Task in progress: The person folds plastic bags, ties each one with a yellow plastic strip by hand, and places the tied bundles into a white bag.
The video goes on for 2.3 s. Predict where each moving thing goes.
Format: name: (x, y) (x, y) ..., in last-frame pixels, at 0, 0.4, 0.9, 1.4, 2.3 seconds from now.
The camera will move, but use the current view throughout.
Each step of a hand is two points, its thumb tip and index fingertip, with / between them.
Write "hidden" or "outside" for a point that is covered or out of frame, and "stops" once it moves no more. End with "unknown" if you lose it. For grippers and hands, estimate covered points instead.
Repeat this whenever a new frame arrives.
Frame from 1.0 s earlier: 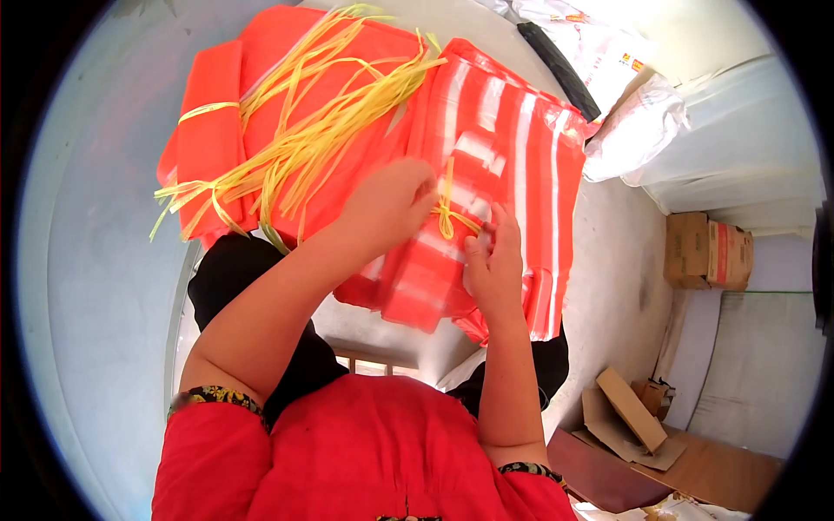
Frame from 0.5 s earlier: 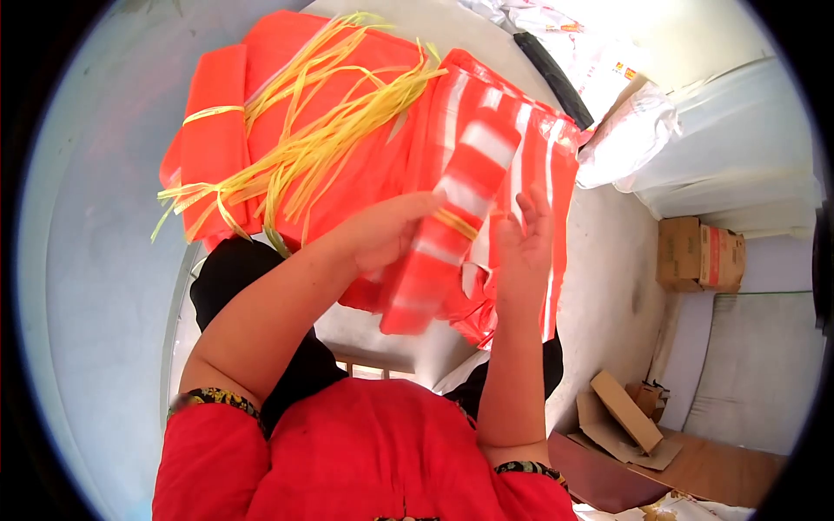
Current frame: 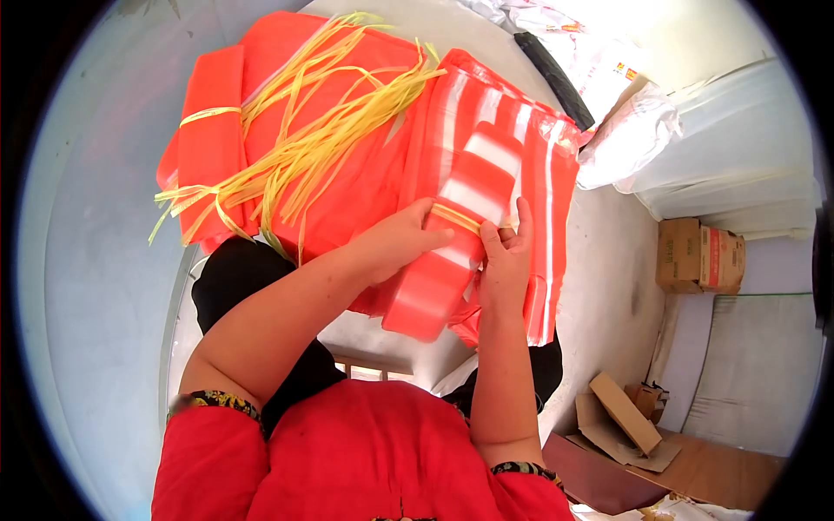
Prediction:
tied bundle of red-and-white striped plastic bags: (456, 227) (465, 220) (449, 224) (444, 225) (471, 242)
left hand: (452, 228)/(451, 211) (450, 247)/(452, 217) (429, 251)/(435, 232) (421, 251)/(433, 237) (460, 277)/(457, 239)
right hand: (482, 221)/(515, 201) (496, 215)/(523, 199) (438, 194)/(459, 160) unknown

